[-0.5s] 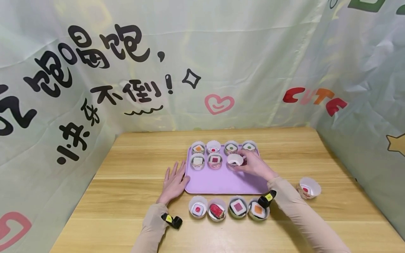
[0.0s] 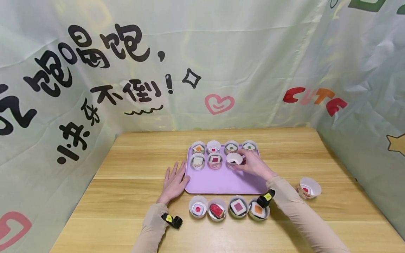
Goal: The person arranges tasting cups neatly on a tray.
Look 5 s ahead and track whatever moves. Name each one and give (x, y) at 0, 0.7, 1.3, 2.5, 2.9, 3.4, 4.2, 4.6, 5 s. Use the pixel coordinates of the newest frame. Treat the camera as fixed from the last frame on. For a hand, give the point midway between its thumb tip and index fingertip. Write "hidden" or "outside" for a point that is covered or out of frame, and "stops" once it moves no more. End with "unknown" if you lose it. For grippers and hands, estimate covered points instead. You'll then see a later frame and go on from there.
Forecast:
right hand: (237, 162) (237, 161) (238, 161) (248, 160) (253, 159) (261, 159) (282, 172) (291, 177) (296, 182)

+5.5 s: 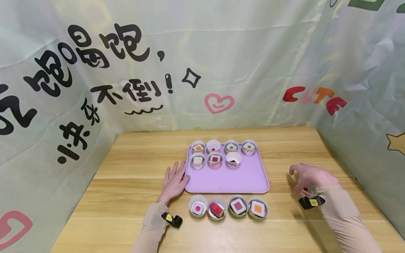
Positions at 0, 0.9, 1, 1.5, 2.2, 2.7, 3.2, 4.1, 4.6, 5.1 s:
paper cup with red-dot sushi: (308, 189) (306, 187) (306, 187) (303, 185) (297, 177) (291, 170) (282, 166) (266, 162) (260, 162) (256, 163)
right hand: (299, 185) (305, 189) (306, 189) (305, 187) (297, 181) (289, 175) (279, 170) (264, 161) (260, 158) (256, 160)

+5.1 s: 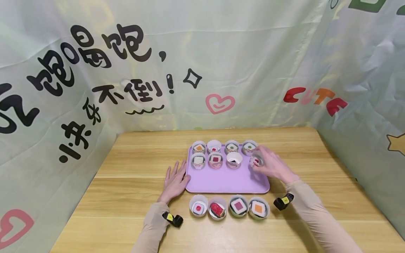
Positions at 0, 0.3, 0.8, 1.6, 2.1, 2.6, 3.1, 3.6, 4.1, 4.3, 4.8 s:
right hand: (257, 160) (256, 161) (256, 161) (260, 162) (259, 162) (260, 161) (260, 161) (261, 160) (264, 163) (266, 164) (266, 166)

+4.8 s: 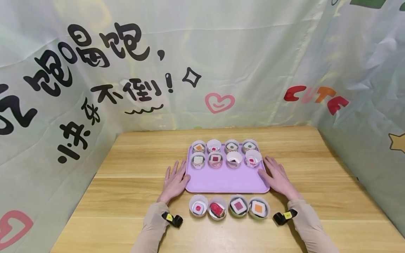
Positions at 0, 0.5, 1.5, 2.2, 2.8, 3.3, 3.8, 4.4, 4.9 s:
paper cup with red-dot sushi: (198, 207) (198, 207) (198, 207) (198, 207) (198, 207) (198, 207) (199, 207) (197, 201) (196, 183)

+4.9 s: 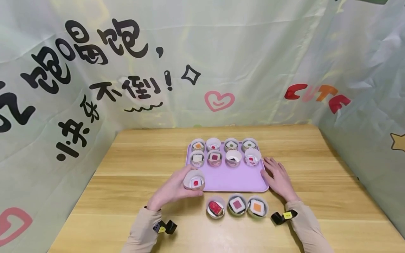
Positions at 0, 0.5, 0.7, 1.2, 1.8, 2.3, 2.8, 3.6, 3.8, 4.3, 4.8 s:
paper cup with red-dot sushi: (194, 181) (191, 172) (190, 171) (191, 171) (195, 173) stops
left hand: (205, 185) (201, 173) (200, 171) (198, 170) (201, 174) stops

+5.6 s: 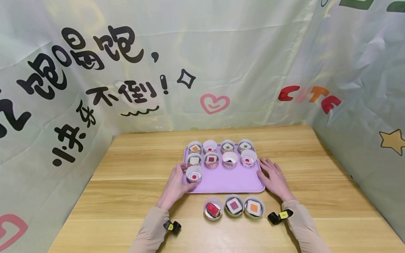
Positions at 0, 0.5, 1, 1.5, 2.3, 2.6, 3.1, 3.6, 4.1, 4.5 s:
left hand: (195, 175) (193, 174) (201, 181) (208, 193) (215, 206) (217, 208) (218, 213) stops

